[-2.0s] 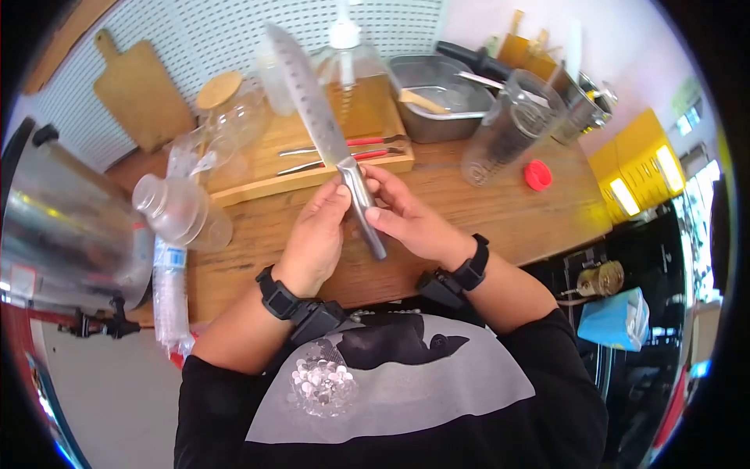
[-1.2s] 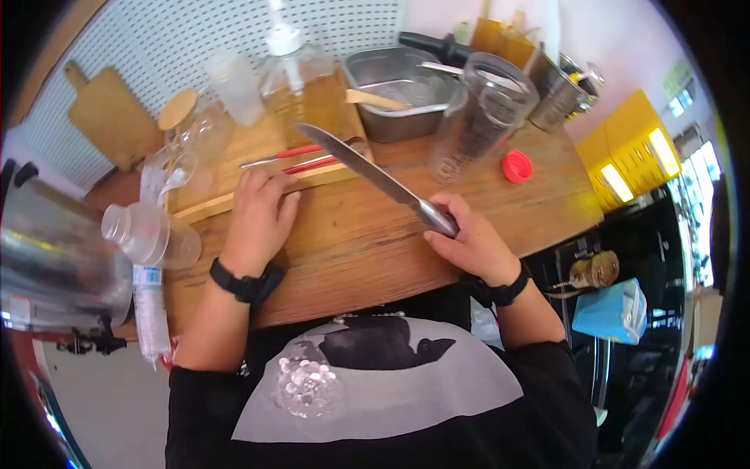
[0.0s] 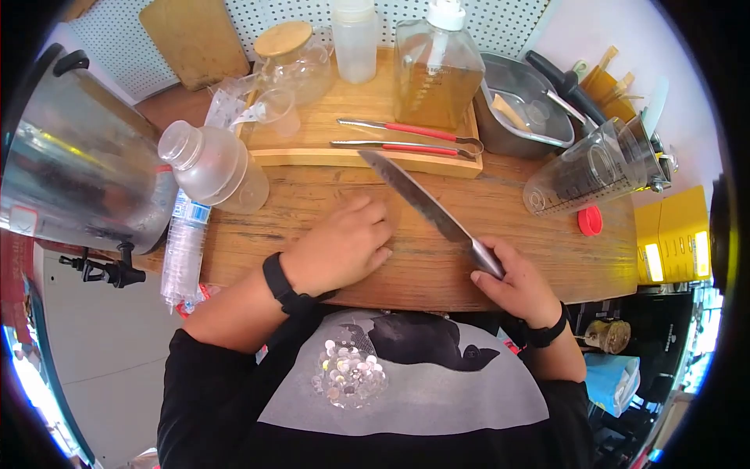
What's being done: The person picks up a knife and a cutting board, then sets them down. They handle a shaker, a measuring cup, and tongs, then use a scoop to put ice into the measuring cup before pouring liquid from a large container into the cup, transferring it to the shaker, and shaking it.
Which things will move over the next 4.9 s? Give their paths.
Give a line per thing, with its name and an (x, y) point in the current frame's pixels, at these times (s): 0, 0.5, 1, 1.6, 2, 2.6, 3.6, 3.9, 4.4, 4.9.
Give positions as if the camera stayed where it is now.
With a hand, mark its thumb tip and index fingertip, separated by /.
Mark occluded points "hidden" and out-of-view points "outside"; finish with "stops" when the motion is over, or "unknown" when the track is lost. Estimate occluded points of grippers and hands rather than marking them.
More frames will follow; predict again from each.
stainless steel kitchen knife: (436, 216) (428, 218) (423, 219) (424, 220) (418, 217) (409, 214) (424, 201) (426, 200) (450, 199) (530, 222)
wooden cutting board with handle: (196, 38) (196, 38) (196, 38) (196, 38) (196, 38) (196, 38) (197, 29) (202, 29) outside (396, 284)
left hand: (385, 243)/(389, 229) (382, 242)/(386, 230) (382, 242)/(380, 236) (383, 240)/(379, 232) (379, 238)/(382, 222) (376, 237)/(377, 224) outside outside unknown
right hand: (476, 278)/(477, 243) (466, 272)/(465, 237) (460, 266)/(451, 229) (460, 266)/(454, 230) (461, 265)/(453, 229) (457, 261)/(451, 226) (465, 257)/(462, 224) (466, 256)/(464, 227) (483, 262)/(479, 226) (538, 290)/(543, 254)

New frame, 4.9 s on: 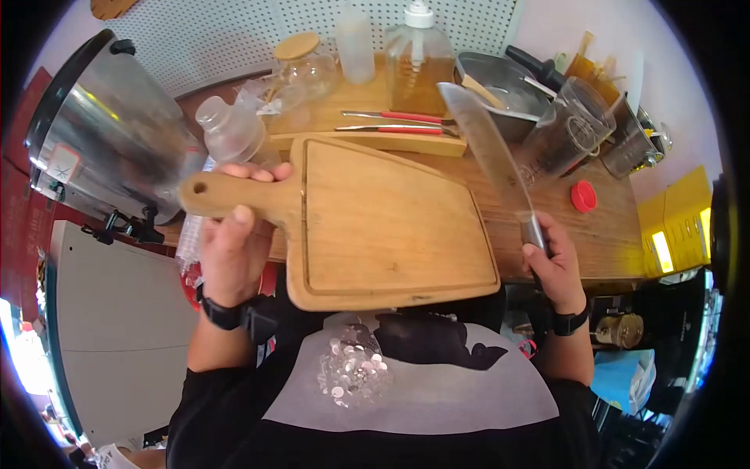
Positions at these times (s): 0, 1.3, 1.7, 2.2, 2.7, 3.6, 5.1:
stainless steel kitchen knife: (510, 182) (399, 193) (401, 193) (397, 183) (389, 188) (394, 189) (374, 173)
wooden cutting board with handle: (381, 225) (398, 213) stops
left hand: (243, 210)/(242, 168) (383, 220)/(379, 215) (377, 216)/(375, 208) (365, 204)/(359, 200) (364, 207)/(361, 202) (367, 207)/(363, 201) (372, 180)/(398, 152)
right hand: (526, 247)/(527, 213) (445, 234)/(436, 200) (445, 232)/(437, 198) (445, 220)/(433, 187) (440, 223)/(425, 188) (444, 226)/(430, 190) (421, 131)/(421, 114)

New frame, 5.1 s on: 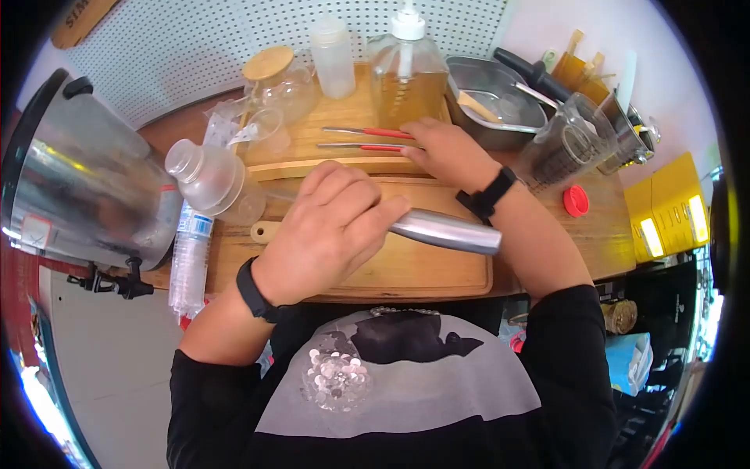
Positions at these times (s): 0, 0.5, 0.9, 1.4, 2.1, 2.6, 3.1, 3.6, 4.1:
stainless steel kitchen knife: (373, 217) (379, 188) (370, 188) (362, 202) stops
red-handled metal tongs: (384, 140) (486, 224) (448, 240) (441, 237) (428, 238) stops
clear plastic shaker cup: (233, 195) (233, 195) (233, 195) (233, 195) (235, 177) (301, 184) (367, 292) (279, 185) (268, 194)
clear domed shaker lid: (197, 170) (197, 170) (197, 170) (197, 170) (226, 143) (302, 132) (456, 212) (564, 240) (542, 219)
left hand: (372, 227)/(401, 202) (384, 199)/(406, 174) (392, 196)/(405, 182) (377, 214)/(385, 172) (255, 202)/(202, 153) (317, 211)/(266, 124) (319, 297)/(415, 220) (255, 224)/(255, 134) (259, 238)/(246, 144)
right hand: (412, 152)/(411, 132) (506, 249)/(507, 219) (484, 260)/(478, 229) (467, 257)/(463, 224) (282, 177)/(282, 87) (293, 127)/(298, 96) (525, 216)/(481, 129) (571, 220)/(580, 208) (513, 236)/(531, 206)

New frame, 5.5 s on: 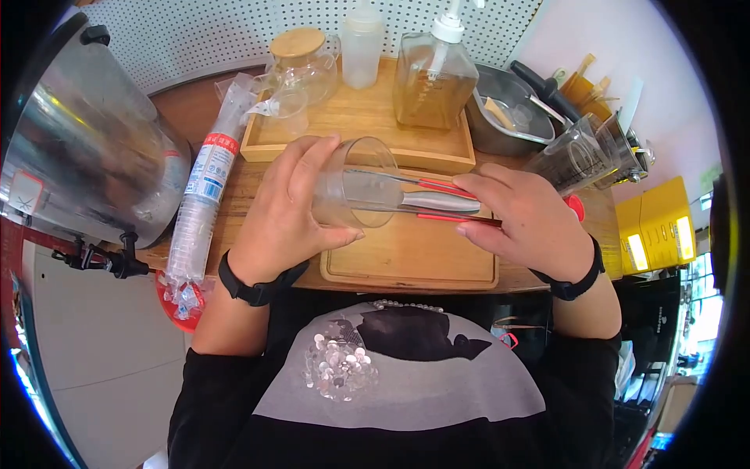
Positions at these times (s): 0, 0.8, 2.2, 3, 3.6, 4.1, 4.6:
stainless steel kitchen knife: (387, 193) (387, 193) (378, 191) (376, 118) (388, 134) (388, 135) (374, 141)
red-handled metal tongs: (436, 202) (464, 205) (425, 237) (432, 237) (428, 237) (429, 236) (420, 136)
clear plastic shaker cup: (349, 185) (342, 182) (234, 167) stops
left hand: (346, 227)/(338, 136) (343, 224)/(328, 134) (236, 205)/(158, 166) (403, 191)/(401, 176) (353, 147)/(356, 131) (352, 134)/(352, 131) (330, 143)/(335, 129)
right hand: (469, 227)/(467, 183) (494, 242)/(491, 209) (443, 216)/(436, 188) (450, 253)/(448, 221) (466, 251)/(462, 223) (467, 246)/(464, 227) (458, 155)/(455, 139)

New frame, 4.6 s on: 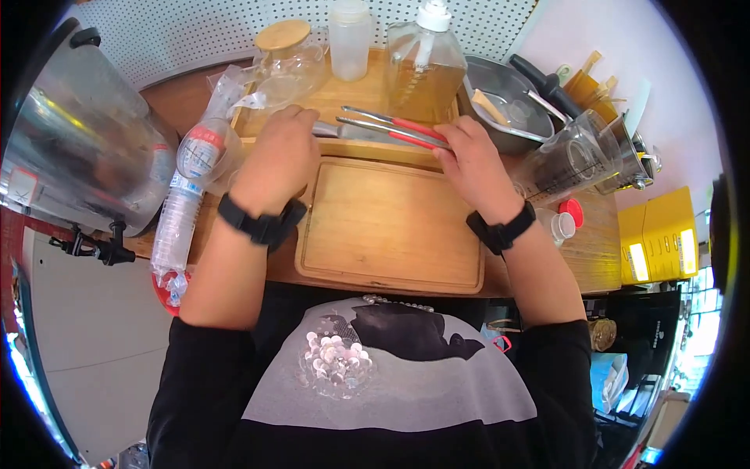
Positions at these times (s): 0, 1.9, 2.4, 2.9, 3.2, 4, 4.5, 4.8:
wooden cutting board with handle: (389, 226) hidden (197, 23) stops
clear plastic shaker cup: (212, 157) (212, 157) (212, 157) (212, 157) (212, 157) (220, 156) (455, 83) (453, 70)

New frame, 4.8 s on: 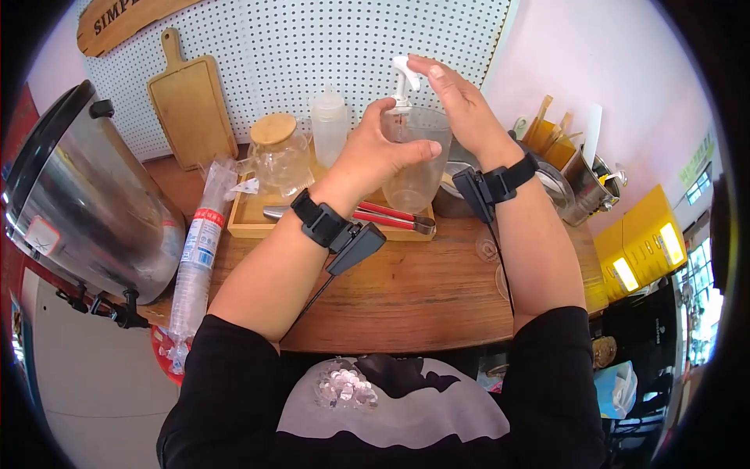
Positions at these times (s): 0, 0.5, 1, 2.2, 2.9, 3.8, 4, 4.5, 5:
clear plastic shaker cup: (415, 158) (414, 152) (412, 153) (352, 262) hidden hidden (349, 269) stops
clear domed shaker lid: (505, 281) (505, 281) (505, 281) (505, 281) (505, 281) (505, 281) (505, 281) (545, 273) hidden
tall clear measuring cup: (536, 203) (536, 203) (536, 203) (536, 203) (538, 220) (547, 233) stops
left hand: (435, 146)/(389, 106) (441, 139)/(392, 97) (441, 148)/(394, 102) (368, 304)/(340, 218) unknown
right hand: (431, 69)/(411, 66) (434, 69)/(413, 62) (433, 73)/(410, 60) (489, 283)/(488, 282) (553, 219)/(573, 212) (598, 230)/(595, 215) (573, 265)/(585, 251) (544, 277)/(560, 256) (522, 271)/(524, 244)

